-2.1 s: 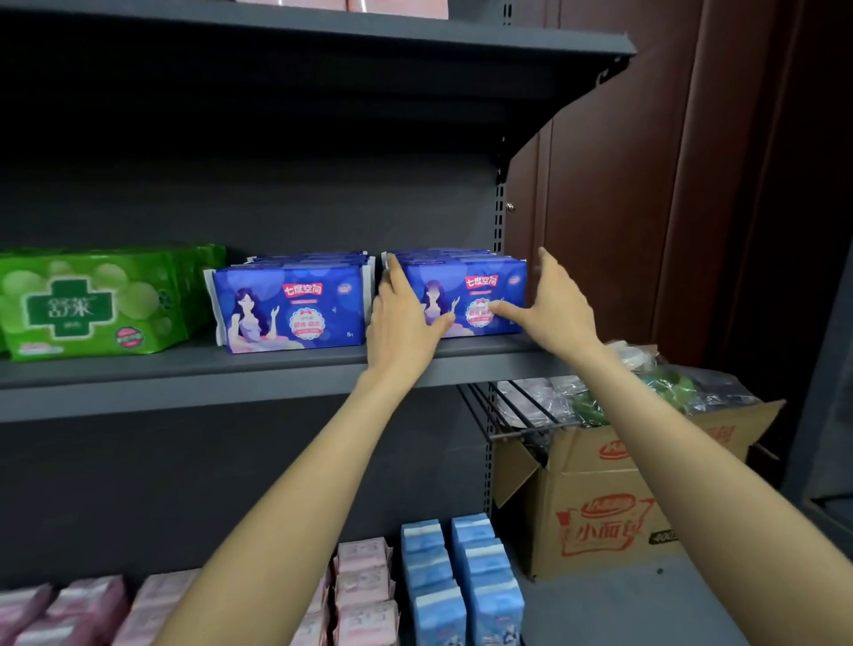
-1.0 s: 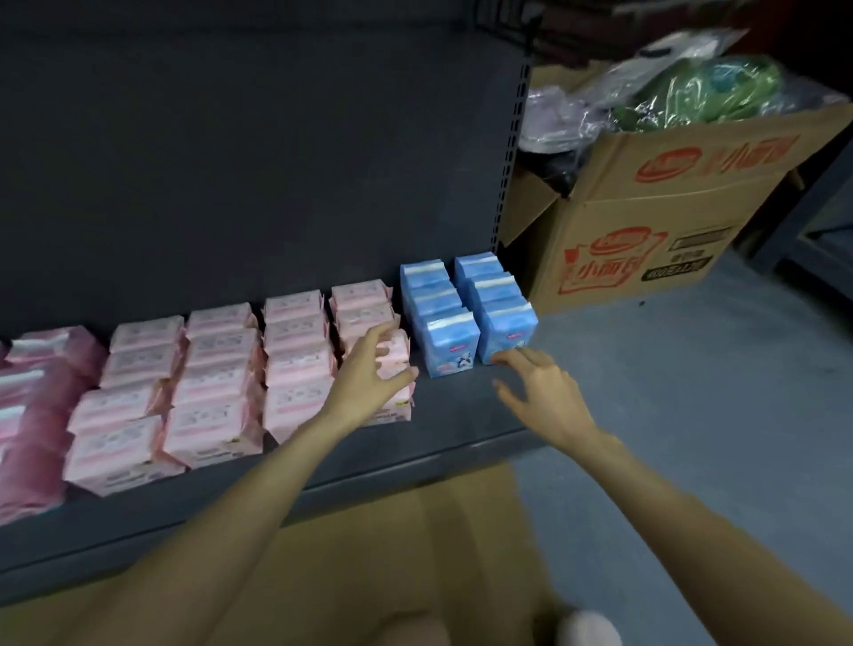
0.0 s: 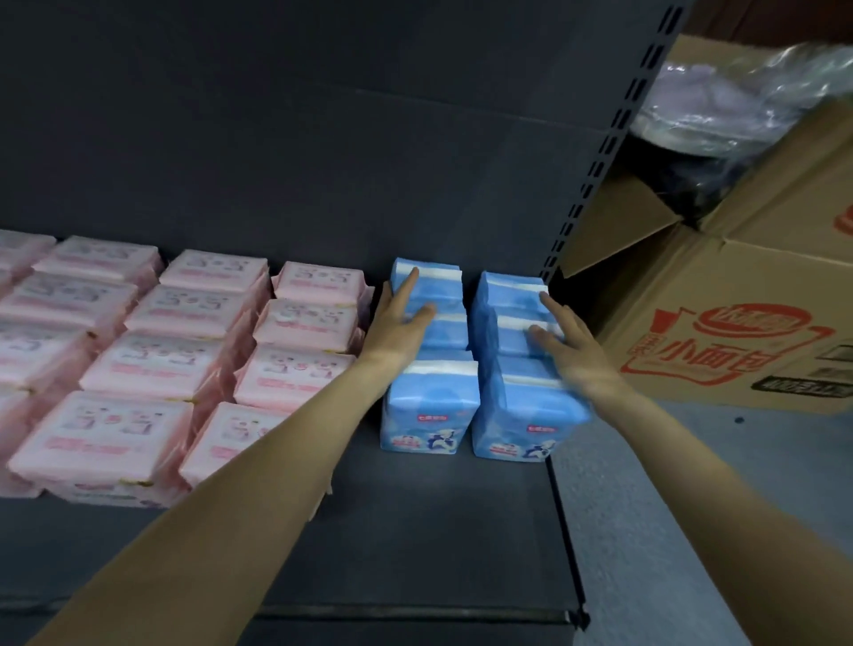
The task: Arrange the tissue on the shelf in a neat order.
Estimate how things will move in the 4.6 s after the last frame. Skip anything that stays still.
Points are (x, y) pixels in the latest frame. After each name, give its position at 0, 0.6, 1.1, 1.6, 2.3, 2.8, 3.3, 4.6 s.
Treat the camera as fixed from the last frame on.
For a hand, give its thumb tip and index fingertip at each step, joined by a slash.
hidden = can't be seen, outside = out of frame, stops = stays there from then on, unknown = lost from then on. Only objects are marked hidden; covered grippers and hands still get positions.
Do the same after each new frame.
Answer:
row of light blue tissue packs: (431, 357) (438, 356) (439, 353) (442, 349) (479, 347) stops
bunch of pale pink tissue packs: (140, 360) (140, 360) (140, 360) (140, 360) (162, 340) (160, 341) (153, 345) (227, 354)
left hand: (431, 300)/(415, 265) (447, 303)/(436, 272) (457, 436)/(445, 318) (468, 433)/(443, 309) (217, 496)/(220, 378) (213, 478)/(218, 376) (213, 474)/(214, 356) outside
right hand: (529, 319)/(538, 288) (525, 319)/(534, 296) (510, 446)/(538, 346) (529, 443)/(551, 346) (252, 380)/(296, 331) (282, 303)/(323, 269) (233, 302)/(274, 269) (9, 376)/(68, 320)

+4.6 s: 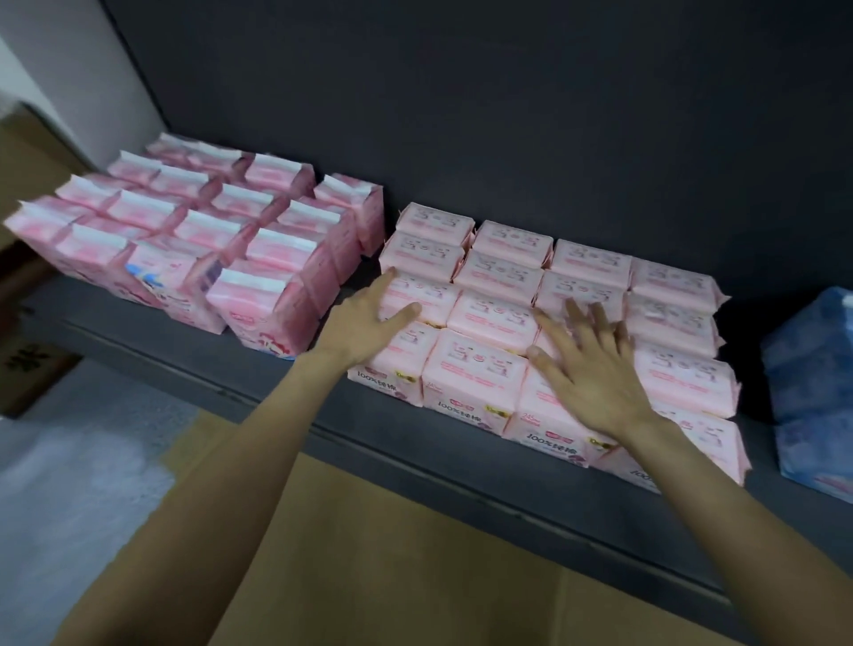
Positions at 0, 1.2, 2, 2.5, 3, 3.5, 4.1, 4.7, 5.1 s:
bunch of pale pink tissue packs: (540, 333) (530, 324) (512, 319) (519, 321) (572, 330) stops
left hand: (416, 304)/(393, 265) (432, 420)/(450, 331) (556, 449)/(561, 354) (570, 425)/(558, 343) (233, 326)/(212, 276) (227, 328)/(200, 241) (199, 305)/(201, 237) (228, 246)/(242, 205) (233, 249)/(252, 210)
right hand: (533, 348)/(535, 303) (501, 451)/(507, 368) (642, 473)/(671, 411) (668, 488)/(654, 407) (350, 352)/(355, 289) (242, 323)/(276, 244) (167, 270)/(225, 219) (294, 193)/(319, 175) (282, 195)/(298, 183)

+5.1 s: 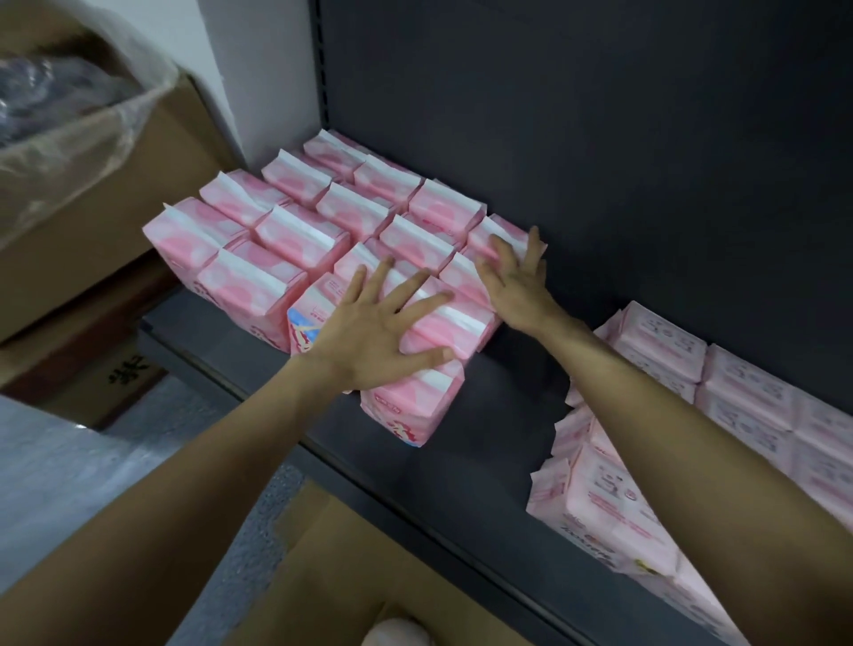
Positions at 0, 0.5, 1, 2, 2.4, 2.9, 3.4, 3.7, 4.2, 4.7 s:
bunch of bright pink tissue packs: (357, 264) (359, 268) (387, 293) (381, 298) (380, 286) (359, 263) stops
left hand: (449, 349)/(454, 281) (404, 296)/(408, 268) (260, 218)/(220, 176) (267, 209)/(245, 197) (265, 227)/(265, 212) (281, 299)/(224, 271) (335, 326)/(287, 306) (342, 348)/(310, 331) (397, 370)/(289, 315) (395, 367)/(287, 314)
right hand: (479, 258)/(487, 237) (489, 271)/(509, 246) (256, 191)/(242, 172) (295, 167)/(294, 160) (364, 209)/(371, 180) (331, 398)/(338, 340) (349, 366)/(349, 318) (384, 356)/(409, 296) (445, 318)/(492, 279) (441, 326)/(486, 279)

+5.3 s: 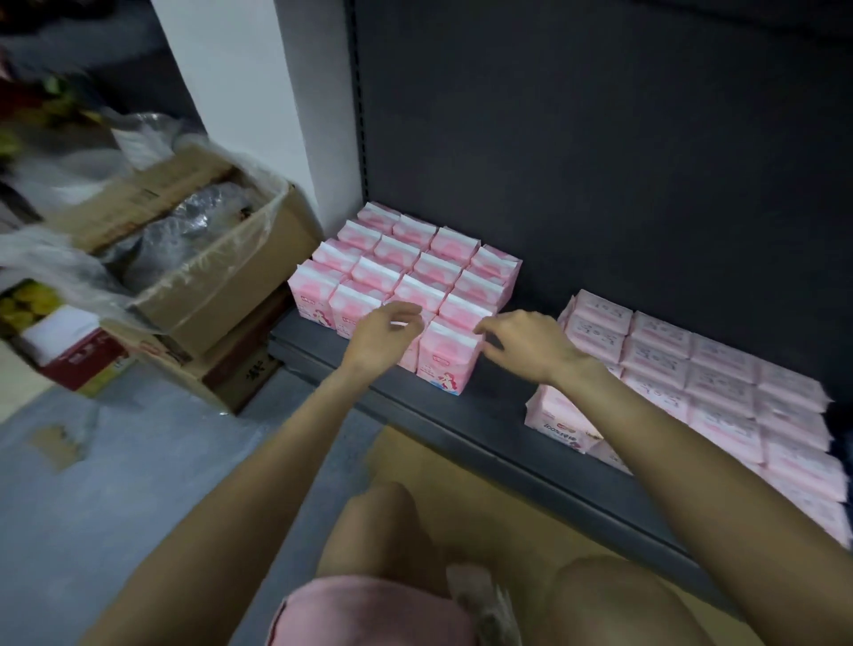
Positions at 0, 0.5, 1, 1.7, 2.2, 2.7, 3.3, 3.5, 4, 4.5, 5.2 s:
left hand: (420, 319)/(422, 309) outside unknown
right hand: (481, 340)/(474, 326) outside unknown

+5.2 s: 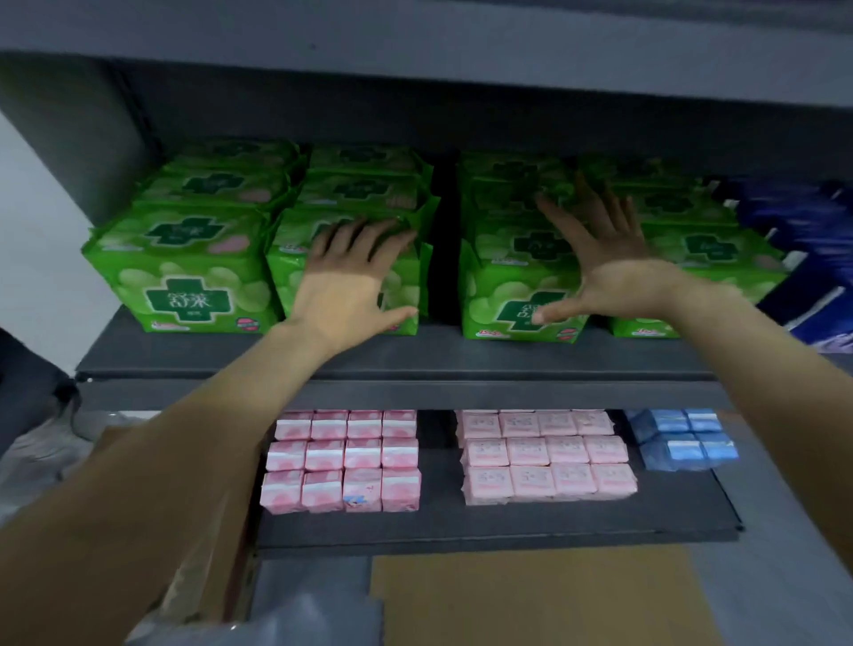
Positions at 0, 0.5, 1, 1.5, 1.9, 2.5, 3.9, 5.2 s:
row of green tissue packs: (520, 246) (492, 242) (501, 245) (503, 247) (505, 247) (488, 249) stops
row of green tissue packs: (680, 246) (680, 246) (680, 246) (629, 249) (578, 254) (585, 244) (572, 246) (597, 237)
left hand: (410, 313)/(405, 234) (436, 308)/(409, 234) (470, 305)/(470, 231) (579, 300)/(556, 240) (609, 314)/(556, 236) (694, 278)/(651, 228) (670, 298)/(624, 219) (454, 308)/(368, 274)
right hand: (529, 319)/(535, 189) (473, 301)/(476, 198) (543, 295)/(551, 200) (693, 233)/(687, 200) (608, 240)/(604, 210) (737, 215)/(731, 190) (638, 211)/(616, 181) (572, 304)/(592, 246)

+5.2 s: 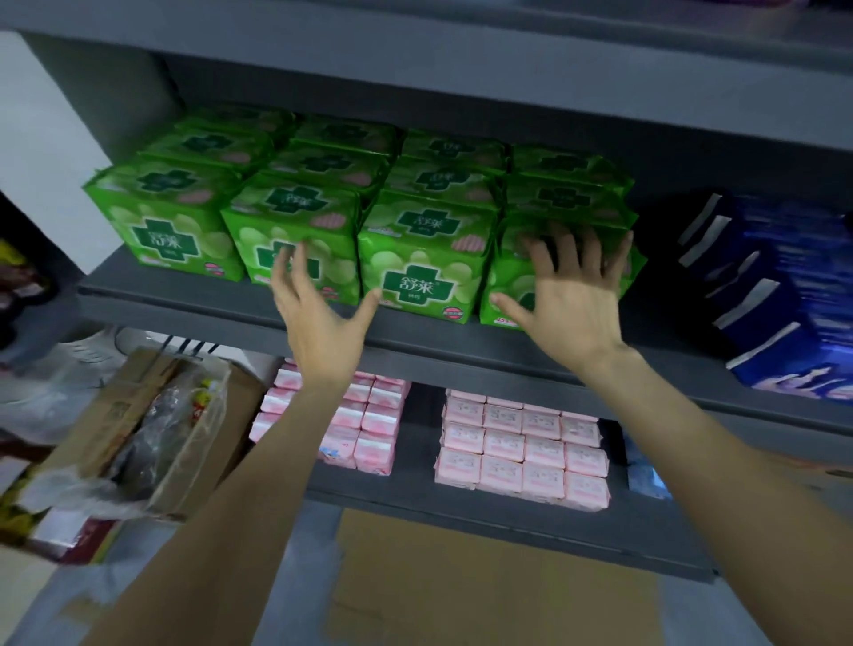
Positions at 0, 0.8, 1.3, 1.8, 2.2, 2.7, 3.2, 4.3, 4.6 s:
row of dark blue tissue packs: (786, 293) (786, 293) outside (848, 308) outside outside outside outside (778, 301)
left hand: (376, 284)/(300, 241) (540, 314)/(519, 266) outside/(801, 268) (842, 386)/outside outside outside outside outside outside/(804, 225)
right hand: (500, 299)/(532, 245) (625, 309)/(618, 273) outside outside outside outside outside outside outside

